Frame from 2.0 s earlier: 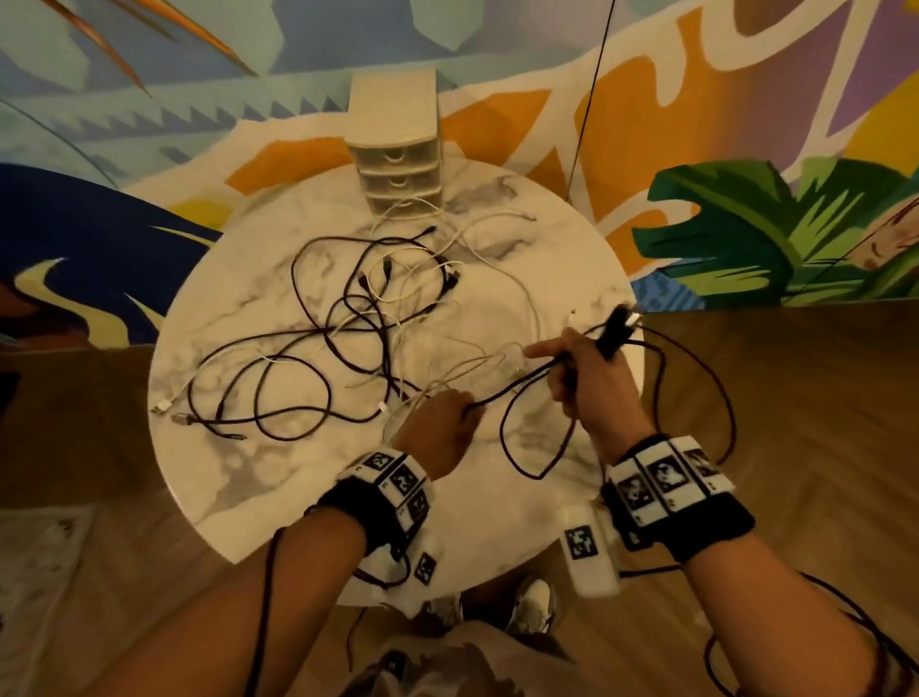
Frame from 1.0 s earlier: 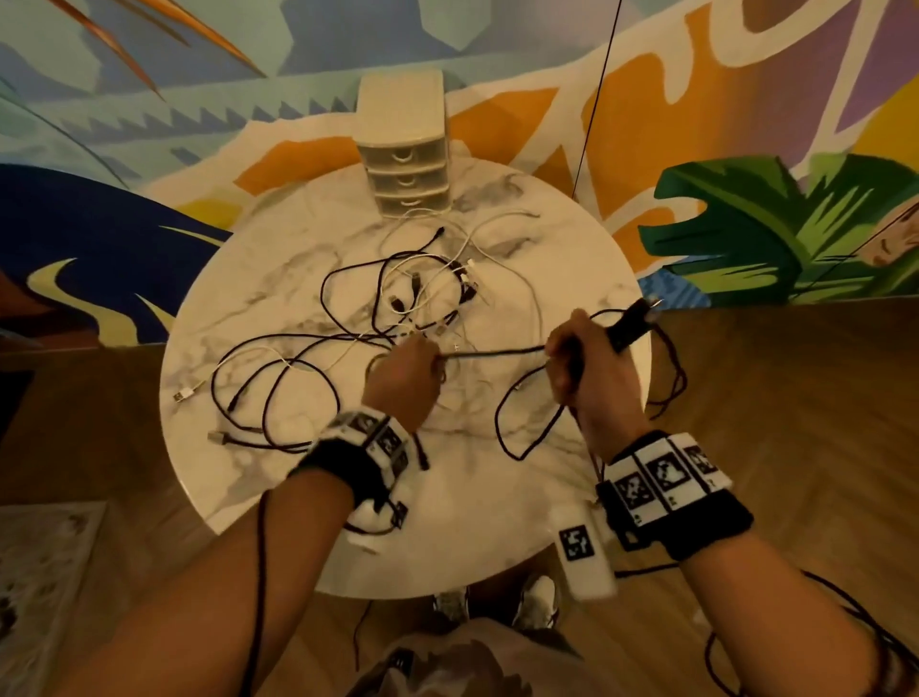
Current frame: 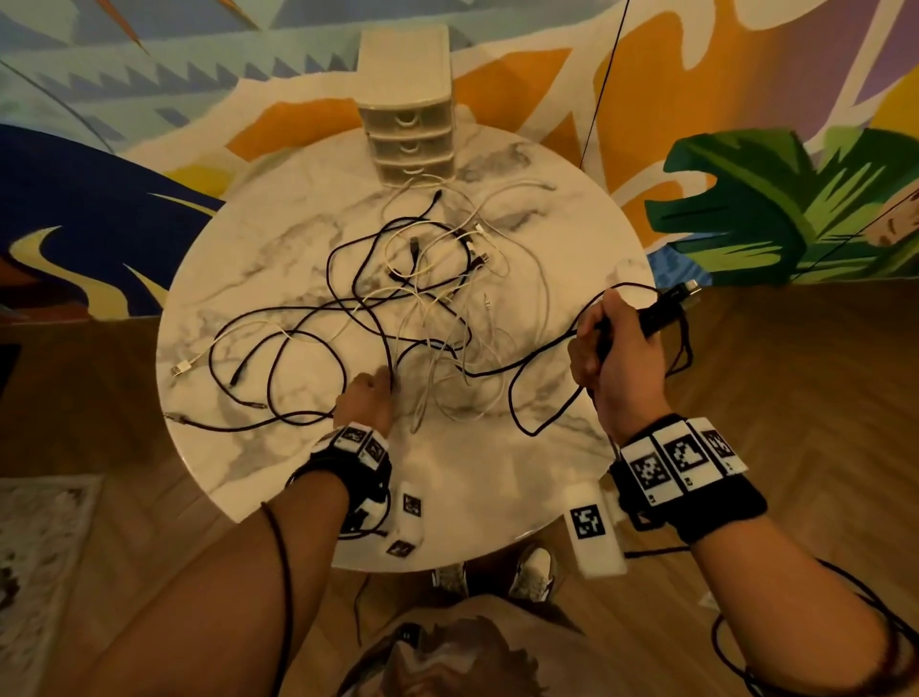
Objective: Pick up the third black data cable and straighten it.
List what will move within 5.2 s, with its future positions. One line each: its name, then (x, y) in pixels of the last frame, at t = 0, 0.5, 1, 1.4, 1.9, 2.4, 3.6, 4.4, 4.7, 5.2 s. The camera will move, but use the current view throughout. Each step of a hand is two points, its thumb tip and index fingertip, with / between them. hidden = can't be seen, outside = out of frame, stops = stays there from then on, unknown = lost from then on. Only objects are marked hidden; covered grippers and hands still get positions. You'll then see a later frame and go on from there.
bunch of data cables: (649, 319) (670, 326) (737, 312) (623, 330) (714, 317) (720, 340) outside outside outside (880, 401)
black data cable: (481, 372) (492, 379) (504, 343) (517, 367) (518, 310) (530, 341) (796, 384) hidden hidden hidden
left hand: (391, 372)/(382, 394) (358, 346)/(343, 327) (441, 356)/(449, 373) (515, 374)/(512, 393) (414, 298)/(416, 297) (427, 337)/(412, 343) outside/(895, 229) outside outside outside
right hand: (607, 296)/(590, 334) (626, 303)/(607, 344) (713, 267)/(662, 299) (583, 308)/(545, 349) (677, 284)/(640, 322) (689, 307)/(649, 343) outside/(881, 517) outside outside (818, 478)/(815, 498)

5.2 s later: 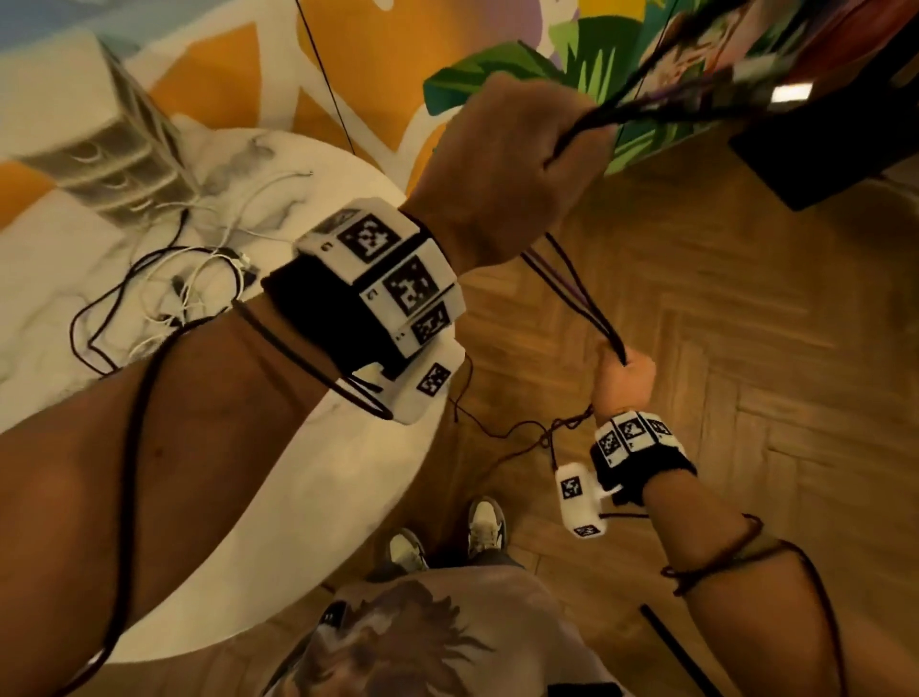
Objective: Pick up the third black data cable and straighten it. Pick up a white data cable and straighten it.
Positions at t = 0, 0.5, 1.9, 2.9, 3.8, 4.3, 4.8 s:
bunch of data cables: (563, 273) (577, 295) (510, 331) (465, 353) (365, 338) (387, 322) (452, 288)
white data cable: (318, 260) (318, 260) (318, 260) (340, 302) (270, 297) (295, 298) (350, 326)
left hand: (609, 105)/(566, 165) (595, 309)/(601, 322) (479, 283)/(465, 266) (376, 378)/(370, 375) (324, 322)/(326, 316) (331, 358)/(327, 304) (265, 310)/(266, 321)
right hand: (597, 350)/(595, 369) (591, 296)/(562, 272) (474, 323)/(460, 347) (438, 347)/(412, 361) (330, 352)/(331, 368) (333, 306)/(329, 334) (413, 262)/(415, 305)

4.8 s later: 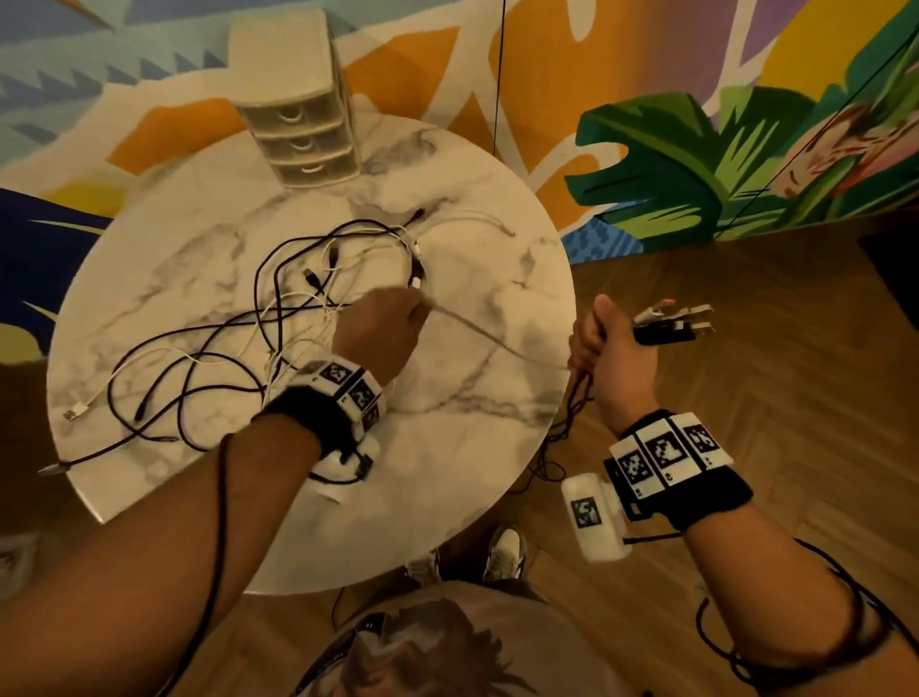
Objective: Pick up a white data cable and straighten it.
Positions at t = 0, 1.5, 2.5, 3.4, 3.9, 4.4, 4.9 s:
bunch of data cables: (639, 338) (555, 356) (639, 318) (654, 331) (712, 348) (755, 349) (848, 380)
white data cable: (481, 333) (526, 342) (488, 312) (496, 348) (542, 364) (565, 391) (788, 387)
left hand: (426, 302)/(418, 310) (504, 349)/(502, 342) (375, 300)/(382, 305) (392, 283)/(410, 297) (400, 330)/(398, 359) (547, 525)/(545, 533) (715, 391)/(687, 422)
right hand: (596, 299)/(601, 345) (510, 341)/(494, 361) (617, 271)/(582, 313) (624, 292)/(633, 326) (681, 304)/(681, 340) (721, 313)/(725, 342) (815, 333)/(767, 378)

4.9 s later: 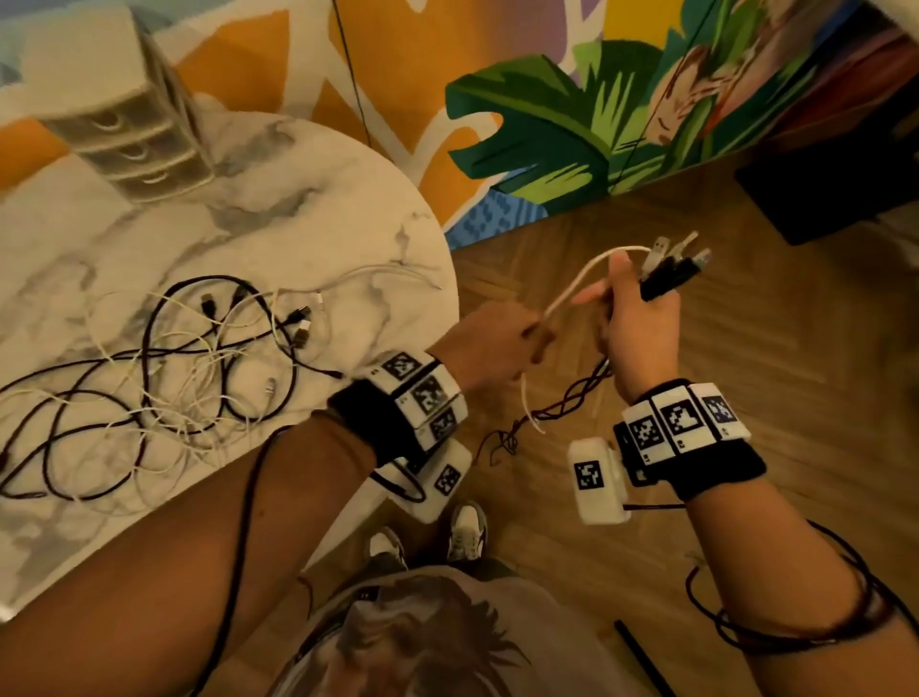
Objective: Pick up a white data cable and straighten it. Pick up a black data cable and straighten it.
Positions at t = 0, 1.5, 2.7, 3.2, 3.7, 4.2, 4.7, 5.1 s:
bunch of data cables: (649, 287) (569, 288) (569, 309) (494, 383) (477, 415) (480, 342) (423, 345) (431, 328)
black data cable: (213, 277) (213, 277) (213, 277) (213, 277) (213, 277) (213, 277) (319, 334) (374, 352)
left hand: (555, 324)/(532, 357) (677, 146)/(629, 165) (557, 353)/(565, 314) (547, 287)/(538, 281) (515, 308)/(509, 305) (328, 335)/(331, 336) (364, 358)/(368, 359) (294, 353)/(301, 355)
right hand: (620, 251)/(586, 300) (568, 362)/(563, 377) (530, 280)/(493, 294) (488, 337)/(476, 331) (462, 354)/(458, 344) (453, 335)/(418, 340) (384, 333)/(387, 379) (391, 323)/(404, 352)

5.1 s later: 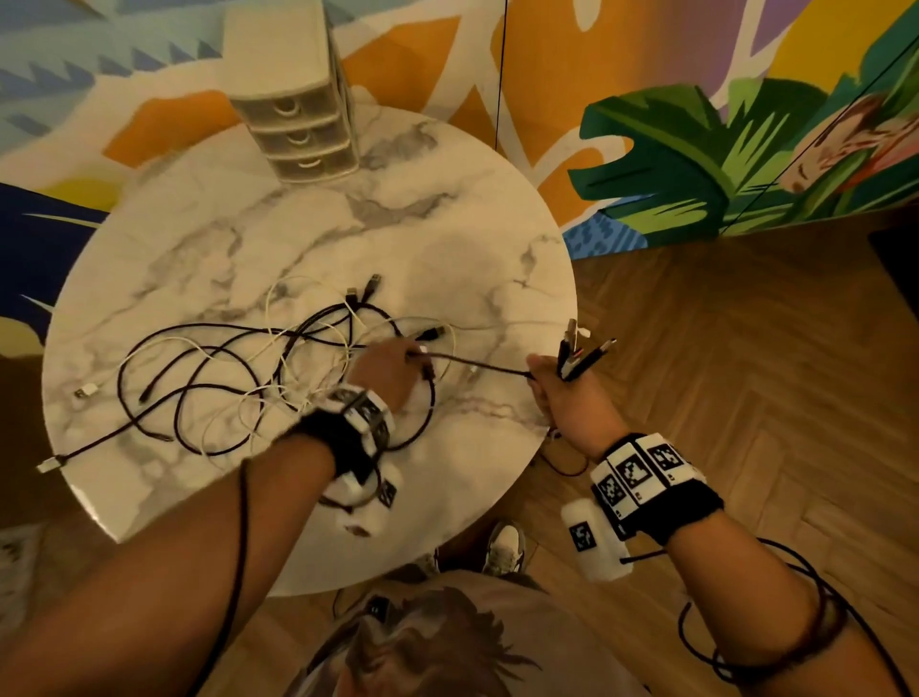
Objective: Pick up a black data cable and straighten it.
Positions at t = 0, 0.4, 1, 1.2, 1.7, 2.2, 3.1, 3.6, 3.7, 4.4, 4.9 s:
bunch of data cables: (570, 369) (649, 396) (644, 312) (536, 315) (486, 301) (578, 305) (496, 256) (504, 276) (552, 264) (582, 370) (616, 342)
black data cable: (467, 362) (479, 332) (421, 200) (452, 255) (420, 316) (423, 259) (395, 251) (419, 286) (421, 284) (499, 288) (591, 303)
left hand: (416, 359)/(421, 361) (368, 286)/(370, 292) (347, 214)/(325, 243) (407, 272)/(385, 285) (378, 326)/(378, 333) (318, 261)/(322, 279) (317, 269)/(314, 270) (417, 331)/(418, 332) (382, 325)/(384, 338) (429, 208)/(445, 222) (601, 295)/(611, 304)
right hand: (527, 354)/(538, 388) (608, 368)/(608, 398) (622, 286)/(619, 283) (509, 274)/(488, 252) (465, 298)/(464, 304) (550, 296)/(539, 310) (441, 230)/(445, 257) (453, 252)/(462, 289) (495, 239)/(504, 274) (545, 350)/(534, 387) (558, 321)/(547, 343)

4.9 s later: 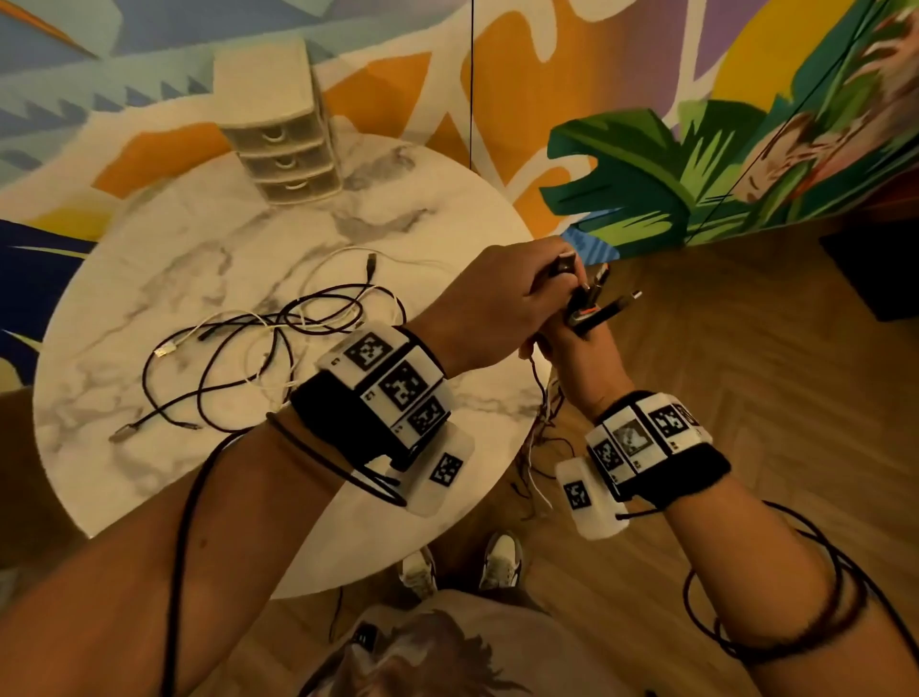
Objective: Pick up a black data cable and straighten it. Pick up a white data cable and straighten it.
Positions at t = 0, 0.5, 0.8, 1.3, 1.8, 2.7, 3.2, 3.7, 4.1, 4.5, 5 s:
bunch of data cables: (583, 316) (586, 323) (585, 328) (587, 343) (602, 306) (600, 351) (627, 321) (622, 345) (592, 431) (600, 348) (591, 365)
left hand: (566, 272)/(576, 281) (587, 322)/(576, 250) (619, 334)/(615, 262) (630, 337)/(634, 283) (599, 327)/(613, 334) (731, 182)/(706, 214) (668, 329)/(655, 344) (630, 382)/(630, 356) (666, 334)/(641, 328) (601, 315)/(586, 309) (436, 356)/(441, 346)
right hand: (531, 302)/(522, 321) (536, 331)/(518, 339) (530, 336)/(521, 347) (532, 336)/(515, 332) (583, 280)/(540, 291) (614, 449)/(618, 470) (664, 346)/(620, 327) (606, 312)/(566, 322) (579, 366)/(559, 349) (564, 347)/(545, 347) (562, 358)/(527, 363)

